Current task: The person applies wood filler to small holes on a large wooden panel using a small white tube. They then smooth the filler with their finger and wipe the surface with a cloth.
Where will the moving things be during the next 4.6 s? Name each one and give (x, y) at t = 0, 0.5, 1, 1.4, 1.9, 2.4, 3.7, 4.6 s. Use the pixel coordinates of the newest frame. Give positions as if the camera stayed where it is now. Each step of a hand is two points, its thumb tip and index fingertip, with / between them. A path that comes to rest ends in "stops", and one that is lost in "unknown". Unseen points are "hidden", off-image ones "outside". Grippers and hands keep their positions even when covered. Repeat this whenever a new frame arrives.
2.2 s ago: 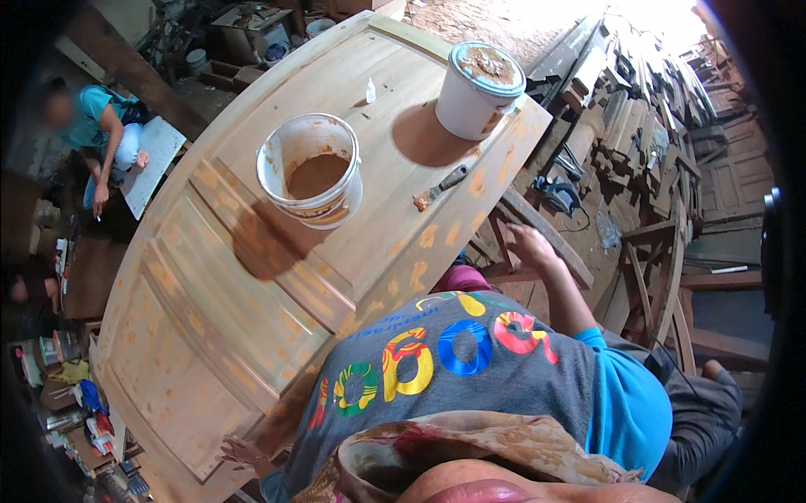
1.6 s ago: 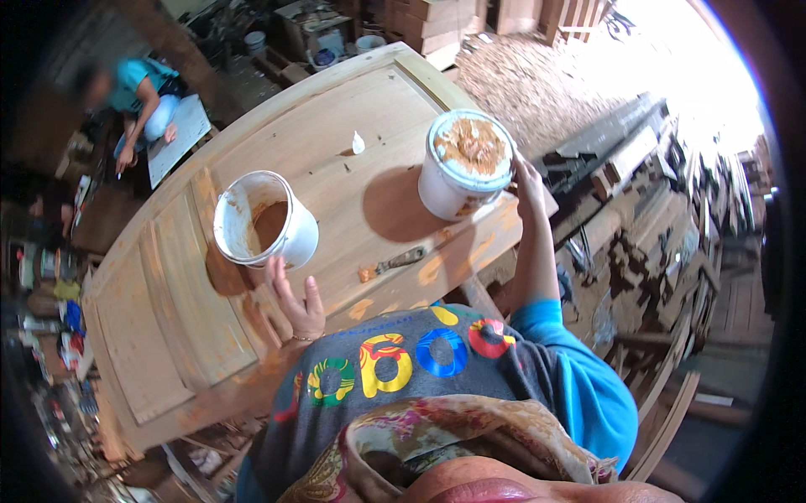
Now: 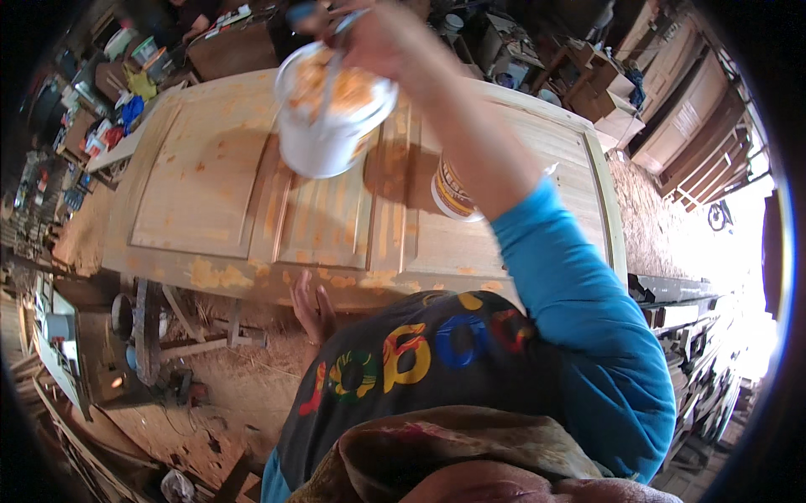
white lidded filler bucket: (330, 111) (289, 145) stops
open white bucket of brown powder: (456, 191) (456, 191) (470, 169) (466, 157) (388, 133) (405, 155) (419, 127) (419, 127)
putty knife with dark handle: (531, 271) (531, 271) (516, 271) (501, 260) (402, 269) (400, 266) (400, 266) hidden
small white glue bottle: (550, 170) (550, 170) (550, 170) (550, 170) (550, 170) (550, 170) (396, 241) (419, 195)
left hand: (317, 290)/(304, 275) (351, 284)/(342, 268) (454, 169)/(426, 163) (439, 168)/(441, 165) (367, 156)/(355, 149) (379, 159)/(362, 162) (407, 233)/(409, 217) (438, 197)/(442, 187)
right hand: (342, 13)/(331, 10) (373, 230)/(366, 211) (523, 279)/(522, 266) (509, 266)/(504, 255) (418, 269)/(407, 252) (522, 207)/(527, 198) (383, 169)/(379, 170) (517, 196)/(514, 202)

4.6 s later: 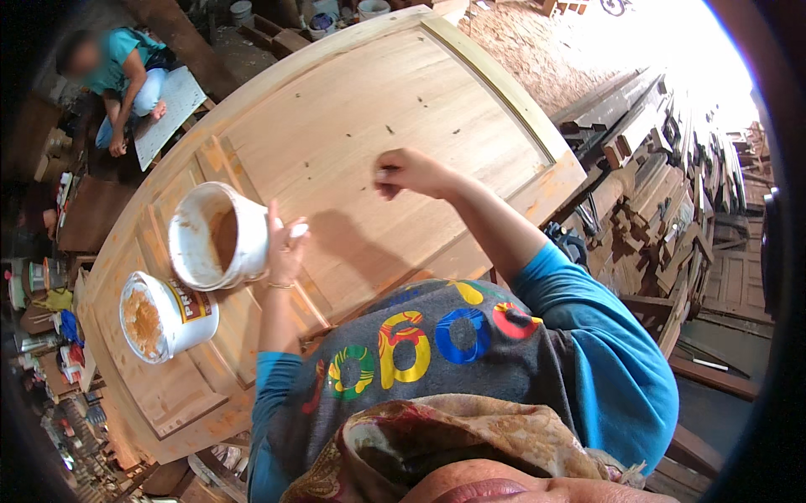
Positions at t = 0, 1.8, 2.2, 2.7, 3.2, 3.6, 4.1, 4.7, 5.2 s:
small white glue bottle: (297, 231) (301, 197) (299, 198) (300, 195) (305, 199) (306, 200) (305, 201) (306, 198) (308, 195)
left hand: (307, 234)/(303, 221) (311, 194)/(304, 191) (309, 195)/(301, 192) (312, 190)/(303, 186) stops
right hand: (376, 177)/(378, 184) (429, 147)/(469, 127) (432, 148)/(466, 127) (414, 88)/(434, 74) (408, 114)/(447, 99) (409, 125)/(443, 105) (403, 129)/(423, 96) (420, 91)/(444, 67) (415, 110)/(446, 89)

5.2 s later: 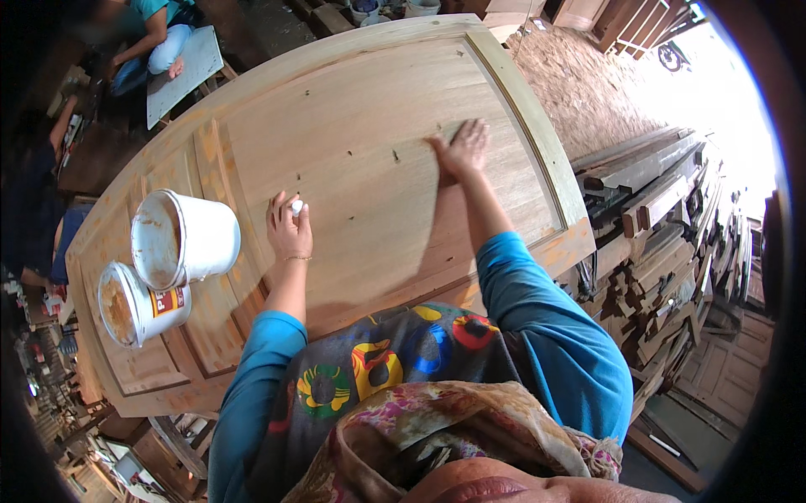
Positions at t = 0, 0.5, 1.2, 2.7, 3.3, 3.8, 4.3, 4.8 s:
small white glue bottle: (297, 206) (297, 209) (298, 208) (293, 203) (263, 352) (254, 363) (250, 367) (236, 363)
left hand: (304, 207)/(296, 200) (306, 209)/(297, 201) (306, 208)/(298, 199) (302, 205)/(292, 196) (271, 349)/(262, 341) (260, 361)/(249, 357) (256, 363)/(245, 359) (242, 361)/(235, 354)
right hand: (430, 136)/(472, 119) (399, 192)/(441, 157) (399, 204)/(438, 169) (365, 182)/(384, 146) (193, 279)/(190, 268) (181, 260)/(185, 253) (170, 250)/(175, 246) (405, 146)/(401, 142)

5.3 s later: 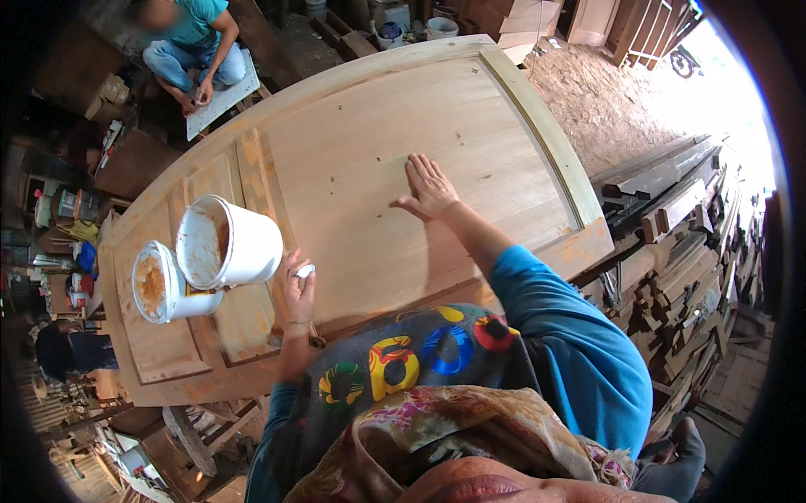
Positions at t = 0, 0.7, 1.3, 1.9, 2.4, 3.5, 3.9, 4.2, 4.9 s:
right hand: (401, 193)/(415, 157) (404, 194)/(447, 162) (369, 173)/(390, 134) (369, 140)/(394, 116) (381, 174)/(408, 139) (363, 186)/(386, 147) (301, 189)/(308, 151) (327, 199)/(328, 161) (348, 156)/(370, 124)

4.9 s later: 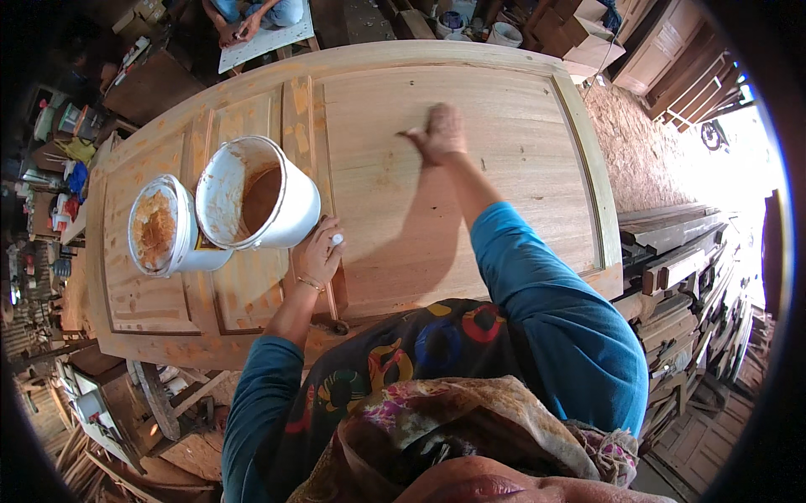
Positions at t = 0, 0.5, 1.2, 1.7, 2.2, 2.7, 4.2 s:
small white glue bottle: (336, 239) (336, 236) (332, 236) (331, 229) (333, 230) (333, 232) (343, 220)
left hand: (344, 242)/(339, 231) (345, 239)/(339, 226) (340, 239)/(337, 225) (340, 234)/(338, 222) (343, 234)/(341, 220) (343, 233)/(341, 221) (362, 223)/(361, 213)
right hand: (411, 135)/(440, 109) (383, 157)/(398, 120) (369, 191)/(406, 163) (391, 202)/(420, 171) (423, 180)/(460, 160) (435, 233)/(443, 196) (390, 309)/(384, 292)

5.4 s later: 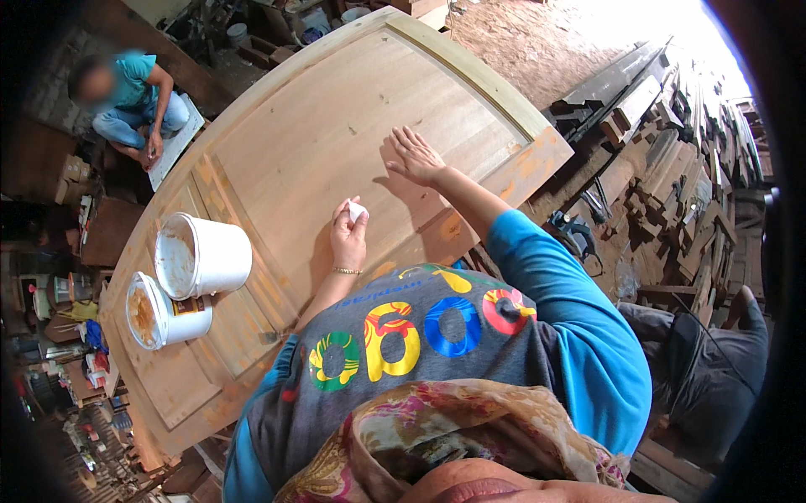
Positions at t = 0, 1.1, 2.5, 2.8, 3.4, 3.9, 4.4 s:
small white glue bottle: (356, 211) (393, 188) (436, 121) stops
left hand: (364, 213)/(361, 208) (388, 214)/(361, 178) (344, 278)/(300, 250) unknown
right hand: (385, 168)/(390, 137) (390, 197)/(385, 186) (445, 122)/(437, 114) stops

